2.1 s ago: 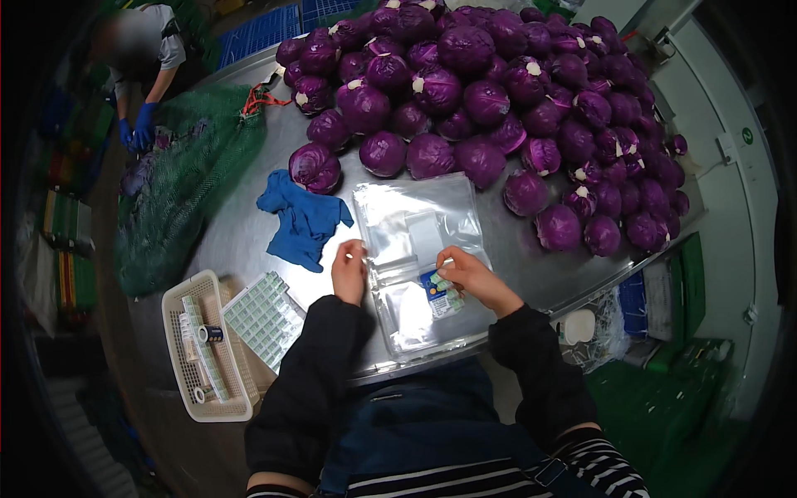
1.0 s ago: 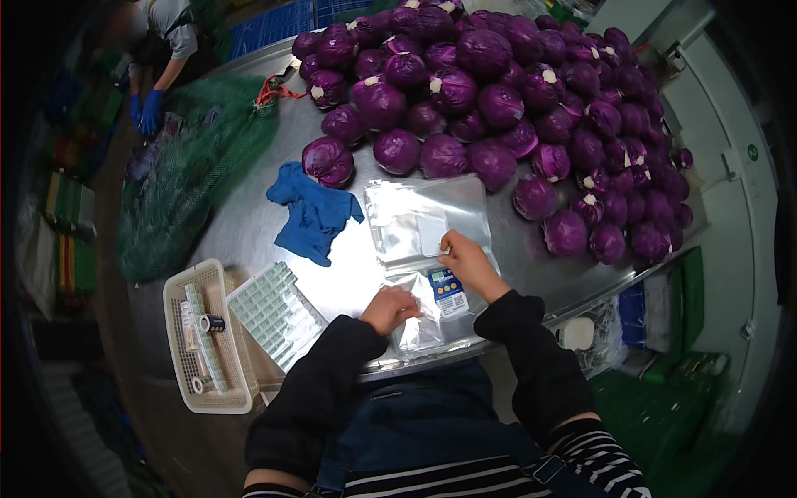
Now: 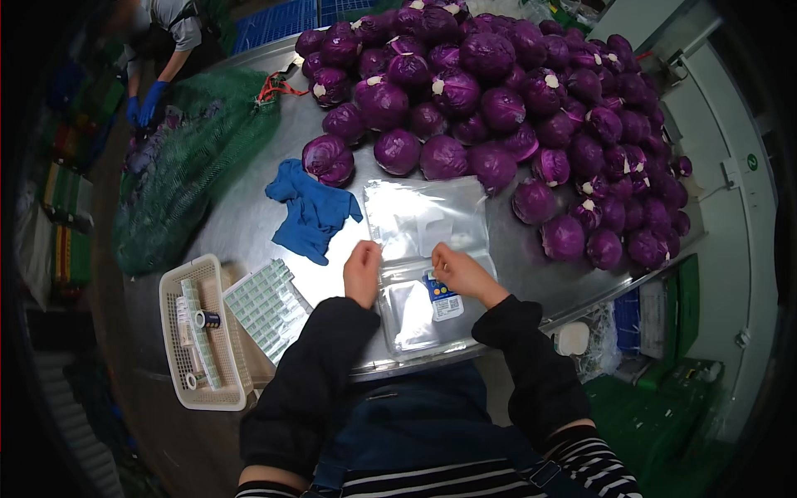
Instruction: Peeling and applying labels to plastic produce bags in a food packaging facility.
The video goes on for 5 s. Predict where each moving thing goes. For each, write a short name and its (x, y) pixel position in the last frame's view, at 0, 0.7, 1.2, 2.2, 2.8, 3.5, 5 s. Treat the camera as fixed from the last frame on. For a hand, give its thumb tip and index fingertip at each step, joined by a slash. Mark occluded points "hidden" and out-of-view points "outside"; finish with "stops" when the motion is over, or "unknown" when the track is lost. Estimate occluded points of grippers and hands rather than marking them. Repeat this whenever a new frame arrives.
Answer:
sheet of green labels: (269, 310) (269, 310) (306, 332) (305, 311) (305, 311) (305, 311) (351, 341)
strip of green labels: hidden hidden (291, 271) (436, 285) (436, 284) (437, 277) hidden
left hand: (381, 256)/(380, 256) (304, 245)/(302, 238) (278, 282)/(281, 267) (386, 310)/(385, 296) (380, 259)/(377, 259) (378, 248)/(379, 252) (350, 324)/(339, 319)
right hand: (429, 272)/(434, 261) (448, 261)/(451, 249) (309, 285)/(320, 273) (431, 274)/(440, 276) (432, 274)/(435, 267) (436, 270)/(439, 265) (378, 316)/(379, 301)

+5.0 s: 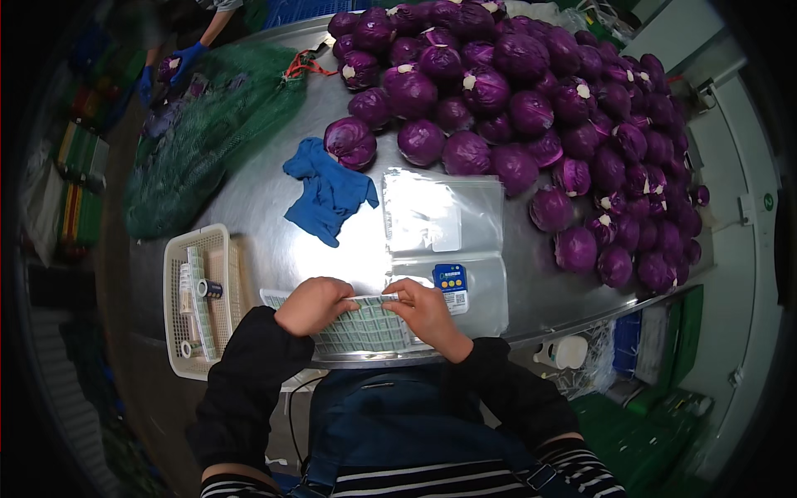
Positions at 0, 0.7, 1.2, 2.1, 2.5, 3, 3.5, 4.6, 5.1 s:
sheet of green labels: (355, 326) (360, 333) (360, 339) (358, 344) (350, 335) (291, 302) stops
strip of green labels: hidden hidden hidden hidden (416, 298) (451, 288) (454, 292) (445, 275) (443, 274)
left hand: (356, 309)/(345, 302) (348, 308)/(344, 300) (365, 313)/(364, 298) (360, 314)/(362, 301) (343, 304)/(347, 294) (416, 313)/(415, 301) (381, 225)/(386, 230) (421, 308)/(421, 300) (415, 312)/(415, 300)
right hand: (385, 304)/(388, 290) (413, 312)/(423, 304) (398, 312)/(399, 297) (387, 310)/(390, 298) (418, 281)/(414, 276) (449, 269)/(457, 269) (451, 276)/(450, 275) (456, 262)/(463, 254) (436, 270)/(440, 257)

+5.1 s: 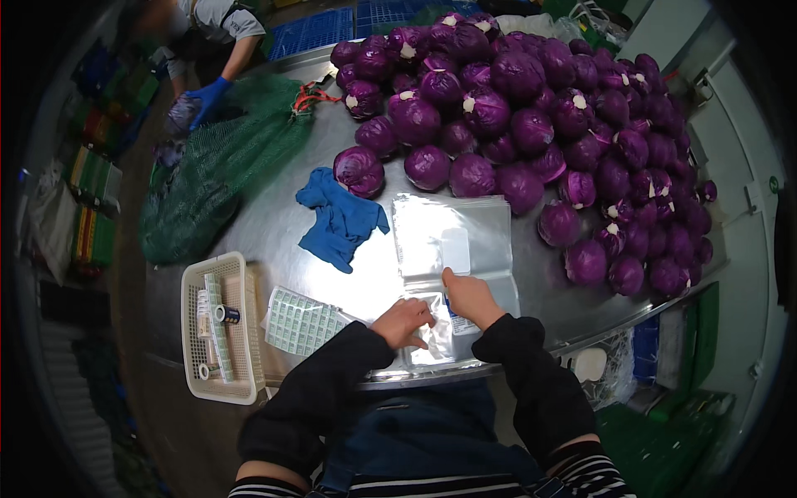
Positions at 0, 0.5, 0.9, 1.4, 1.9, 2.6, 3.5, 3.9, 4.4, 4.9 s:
sheet of green labels: (309, 324) (309, 324) (309, 324) (309, 324) (339, 342) (360, 353) (359, 342) (373, 347) (373, 349) (310, 306)
left hand: (428, 333)/(427, 321) (392, 263)/(394, 267) (440, 331)/(436, 323) (372, 273)/(370, 274) (333, 326)/(332, 315) (322, 335)/(319, 328) (312, 306)/(312, 303) (326, 318)/(322, 311) (325, 307)/(324, 299) (370, 296)/(365, 287)
right hand: (446, 291)/(450, 278) (449, 281)/(452, 275) (463, 284)/(472, 272) (455, 295)/(457, 288) (394, 341)/(389, 325) (388, 336)/(401, 326) (399, 324)/(409, 324) (371, 324)/(376, 302) (382, 339)/(371, 328) (455, 290)/(461, 296)

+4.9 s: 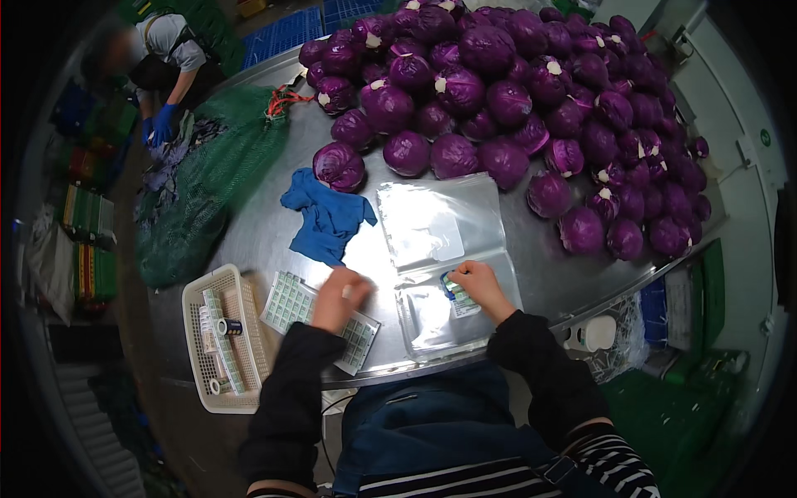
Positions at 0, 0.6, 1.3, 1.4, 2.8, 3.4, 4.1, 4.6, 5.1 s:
strip of green labels: (458, 293) (465, 289) (458, 266) (456, 268) (457, 282) (450, 285) hidden hidden hidden
left hand: (365, 291)/(360, 283) (380, 253)/(384, 257) (387, 245)/(394, 252) (376, 240)/(384, 246) (397, 252)/(397, 251) (388, 252)/(393, 260) (375, 251)/(379, 256) (283, 301)/(271, 272) (322, 304)/(327, 291)
right hand: (451, 274)/(458, 280) (453, 280)/(454, 277) (463, 269)/(467, 258) (458, 271)/(463, 259) (449, 273)/(454, 266) (440, 263)/(447, 258) (439, 249)/(449, 230) (350, 336)/(347, 321) (325, 287)/(335, 272)

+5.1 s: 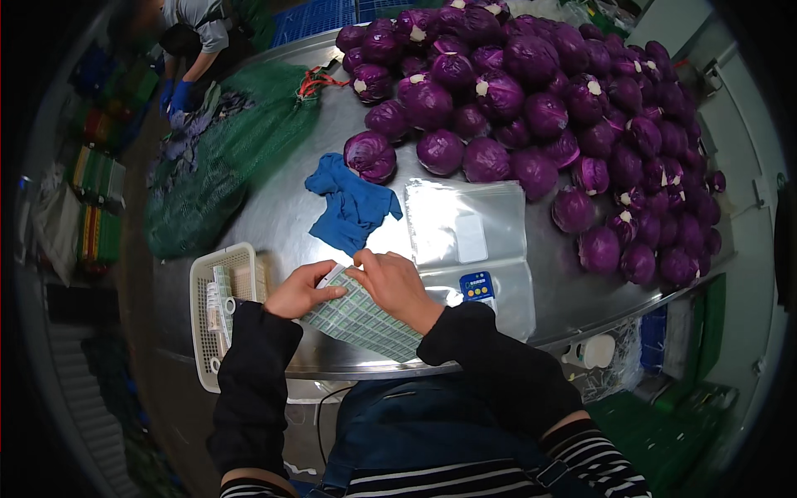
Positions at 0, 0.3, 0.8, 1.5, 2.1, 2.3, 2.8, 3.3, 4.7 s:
sheet of green labels: (357, 320) (360, 323) (355, 301) (355, 301) (355, 301) (355, 301) (355, 301) (392, 315) (421, 327)
strip of green labels: hidden (364, 277) (471, 293) (468, 286) (471, 278) hidden hidden hidden hidden
left hand: (344, 293)/(349, 280) (332, 279)/(329, 279) (437, 323)/(438, 307) (438, 289)/(436, 280) (415, 250)/(415, 253) (446, 326)/(448, 311) (394, 277)/(395, 267) (365, 309)/(356, 301) (389, 309)/(384, 307)
right hand: (349, 276)/(362, 262) (360, 270)/(368, 264) (463, 278)/(470, 275) (463, 276)/(467, 265) (467, 277)/(472, 269) (467, 278)/(470, 265) (475, 277)/(485, 264) (412, 317)/(424, 283) (459, 309)/(472, 311)

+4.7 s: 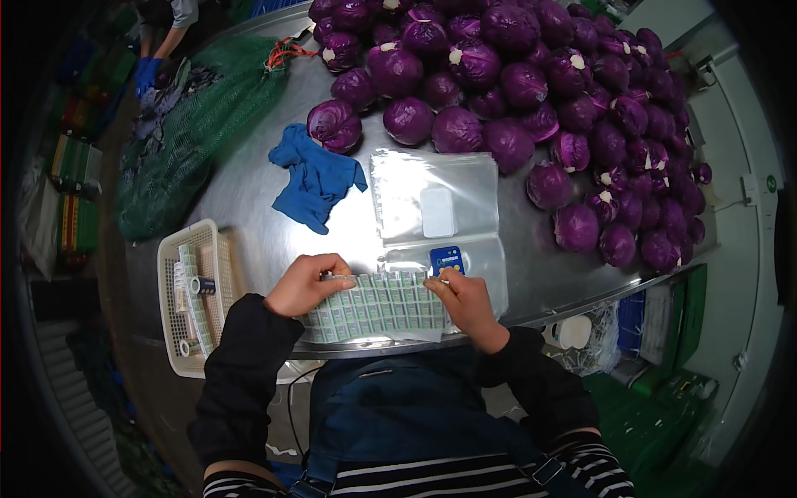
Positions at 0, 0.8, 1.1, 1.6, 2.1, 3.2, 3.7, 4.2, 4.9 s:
sheet of green labels: (375, 306) (364, 318) (342, 313) (323, 315) (287, 292) stops
strip of green labels: hidden hidden (422, 251) (439, 262) (450, 269) (454, 264) (455, 260) (452, 265) (445, 261)
left hand: (350, 286)/(345, 283) (351, 286)/(349, 278) (331, 275)/(331, 270) (321, 278)/(323, 272) (408, 299)/(407, 287) (387, 232)/(386, 239) (414, 313)/(422, 289) (393, 231)/(391, 232) (392, 236)/(388, 234)
right hand: (424, 286)/(439, 288) (379, 290)/(385, 280) (414, 249)/(419, 244) (402, 330)/(409, 324) (441, 252)/(449, 264) (451, 253)/(448, 253) (452, 251)/(450, 250) (443, 254)/(445, 252) (438, 256)/(444, 242)

